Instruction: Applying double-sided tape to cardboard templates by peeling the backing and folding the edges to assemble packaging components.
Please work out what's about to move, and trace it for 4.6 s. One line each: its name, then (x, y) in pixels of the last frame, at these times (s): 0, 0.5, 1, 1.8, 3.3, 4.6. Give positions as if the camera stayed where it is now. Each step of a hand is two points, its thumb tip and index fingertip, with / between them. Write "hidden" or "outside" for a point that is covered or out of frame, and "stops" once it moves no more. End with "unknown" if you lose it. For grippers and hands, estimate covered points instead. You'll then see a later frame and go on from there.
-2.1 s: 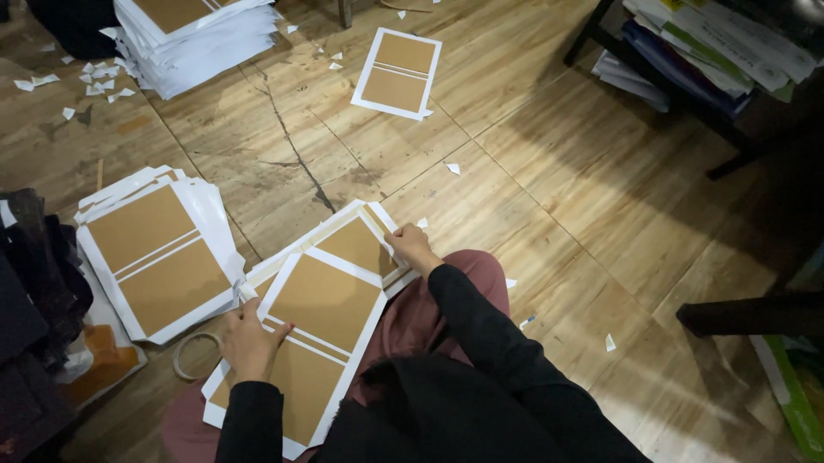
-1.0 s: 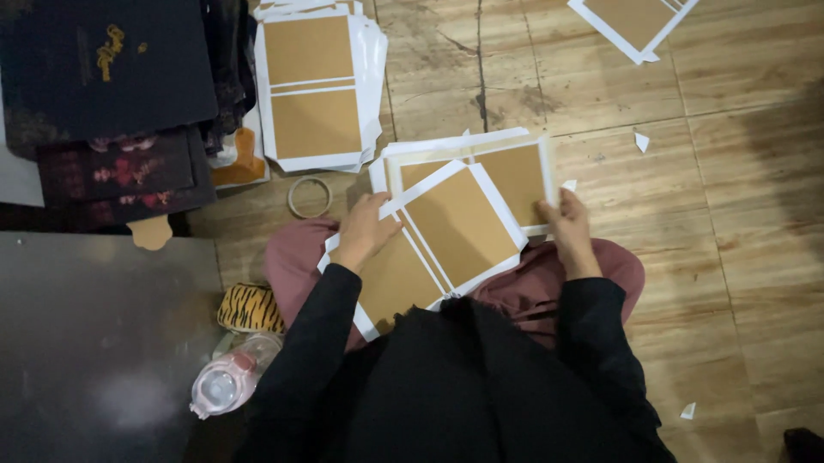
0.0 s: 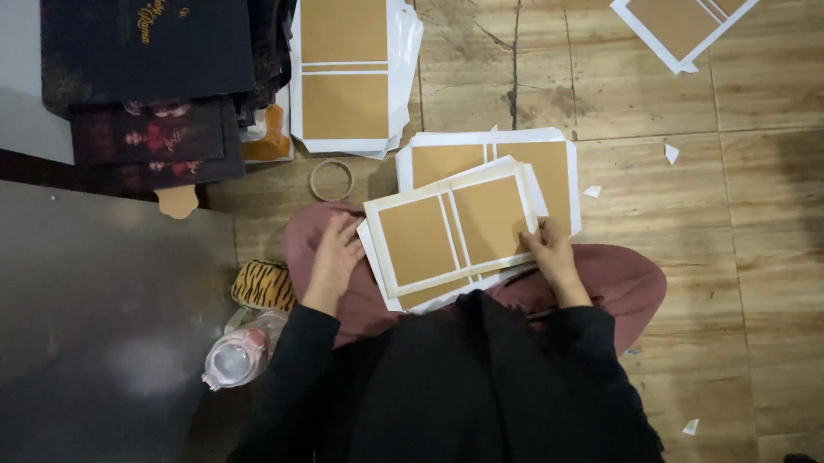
brown cardboard template with cream taped border: (451, 231) (512, 198) (503, 175) (459, 202) (623, 175) (623, 175)
brown cardboard template with white flaps: (444, 234) (444, 234) (444, 234) (444, 234) (482, 181) (528, 46)
left hand: (333, 217)/(346, 215) (425, 213)/(419, 190) (430, 189)/(426, 178) (403, 215)/(368, 185) (397, 203)/(382, 176) (321, 137)/(321, 151)
right hand: (524, 233)/(528, 226) (583, 212)/(598, 209) (558, 207)/(567, 193) (529, 219)/(543, 215) (498, 226)/(492, 221) (541, 107)/(548, 87)

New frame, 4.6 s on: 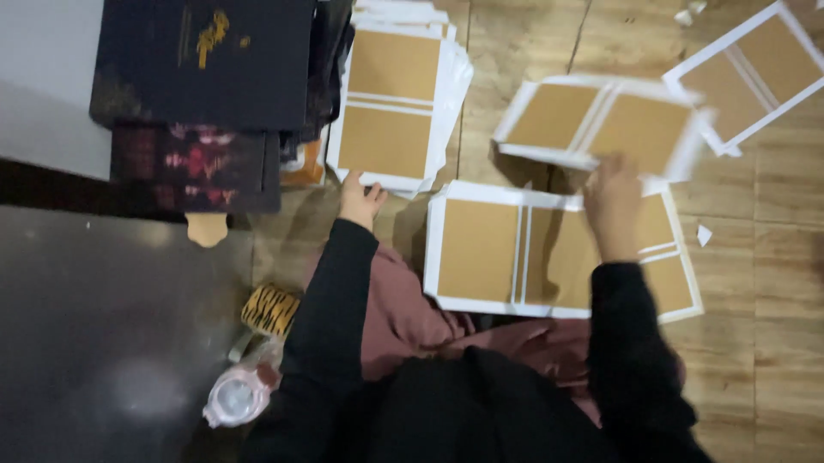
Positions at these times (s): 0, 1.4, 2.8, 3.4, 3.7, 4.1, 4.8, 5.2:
brown cardboard template with white flaps: (596, 123) (630, 199) stops
brown cardboard template with white flaps: (390, 104) (509, 281) (521, 249) stops
left hand: (362, 166)/(358, 176) (432, 234)/(424, 228) (506, 304)/(526, 282) (518, 307)/(529, 275) (515, 304)/(527, 274) (514, 303)/(526, 272) (513, 312)/(526, 275) (511, 313)/(525, 277)
right hand: (593, 178)/(605, 162) (600, 280)/(605, 265) (586, 265)/(606, 261) (592, 264)/(606, 261) (597, 269)/(607, 258) (591, 264)/(611, 257) (582, 271)/(593, 266) (586, 273)/(595, 264)

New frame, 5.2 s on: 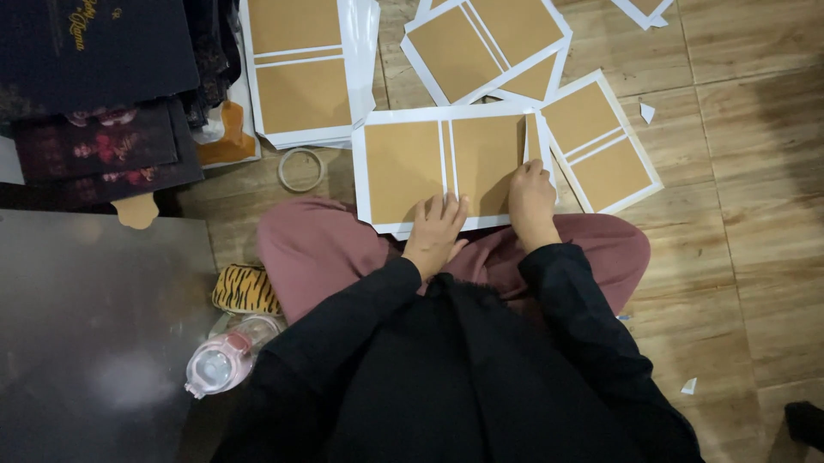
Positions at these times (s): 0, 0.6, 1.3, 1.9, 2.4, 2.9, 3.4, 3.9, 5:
left hand: (464, 239)/(465, 199) (461, 241)/(465, 198) (455, 237)/(456, 199) (440, 214)/(437, 219) (428, 212)/(433, 215) (438, 230)/(443, 209) (405, 240)/(397, 223) (394, 229)/(372, 208) (397, 234)/(370, 200)
right hand: (526, 181)/(531, 170) (528, 190)/(528, 179) (547, 167)/(555, 156) (459, 235)/(455, 212) (454, 219)/(454, 212) (454, 229)/(460, 218) (457, 230)/(467, 220) (476, 228)/(473, 224) (463, 240)/(452, 220)

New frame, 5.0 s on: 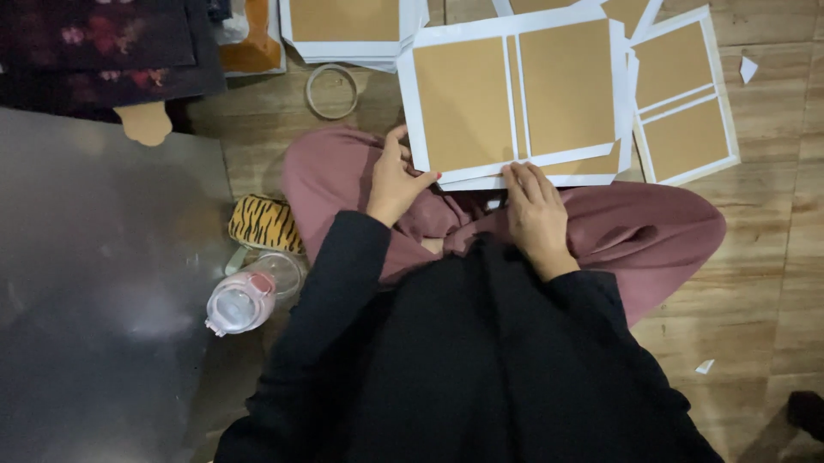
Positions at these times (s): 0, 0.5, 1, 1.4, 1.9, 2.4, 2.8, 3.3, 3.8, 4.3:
brown cardboard template with white flaps: (514, 98) (518, 97) (525, 93) (524, 92) (490, 72) (511, 98) outside outside stops
brown cardboard template with white flaps: (344, 13) (344, 13) (344, 13) (344, 13) (344, 13) (344, 13) (344, 13) (344, 13) outside outside
left hand: (435, 174)/(408, 130) (437, 147)/(433, 124) (437, 148)/(435, 125) (438, 148)/(436, 126) (422, 147)/(406, 122) (423, 155)/(418, 132) (345, 109)/(344, 88) (320, 48)/(285, 26) (312, 52)/(281, 35) (305, 40)/(276, 37)
right hand: (512, 191)/(504, 167) (510, 192)/(502, 167) (507, 196)/(503, 165) (507, 196)/(503, 164) (523, 179)/(551, 156) (529, 152)/(525, 149) outside outside (394, 4)/(409, 3) outside

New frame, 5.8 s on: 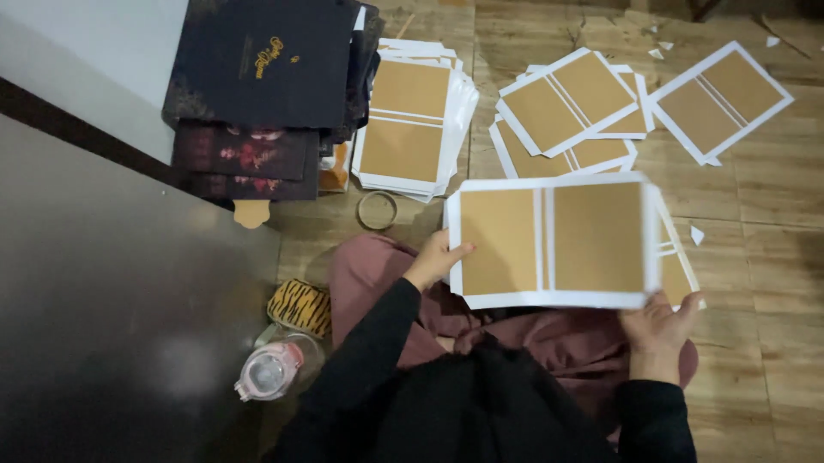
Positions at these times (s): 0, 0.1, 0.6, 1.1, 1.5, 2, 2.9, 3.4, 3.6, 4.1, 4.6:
left hand: (468, 249)/(470, 242) (468, 254)/(462, 240) (480, 264)/(470, 241) (480, 264)/(466, 258) (474, 263)/(456, 258) (466, 263)/(453, 262) (469, 267)/(455, 263) stops
right hand: (705, 292)/(649, 265) (654, 280)/(637, 280) (591, 279)/(622, 257) (481, 299)/(478, 294) (479, 297)/(477, 296) (489, 290)/(492, 289) (479, 294)/(473, 292) (478, 293)/(478, 291) stops

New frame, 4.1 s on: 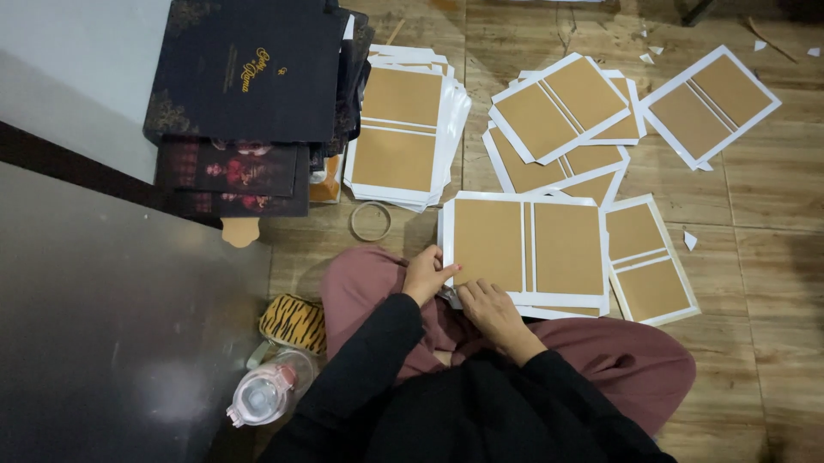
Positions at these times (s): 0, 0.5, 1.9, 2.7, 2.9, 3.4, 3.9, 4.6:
brown cardboard template with white flaps: (528, 247) (526, 242) (525, 242) (531, 233) (523, 232) stops
left hand: (456, 266)/(442, 261) (460, 267)/(442, 262) (457, 260)/(443, 255) (479, 281)/(471, 238) (482, 289)/(485, 264) (485, 281)/(481, 266) (488, 273)/(479, 268) (481, 284)/(476, 268)

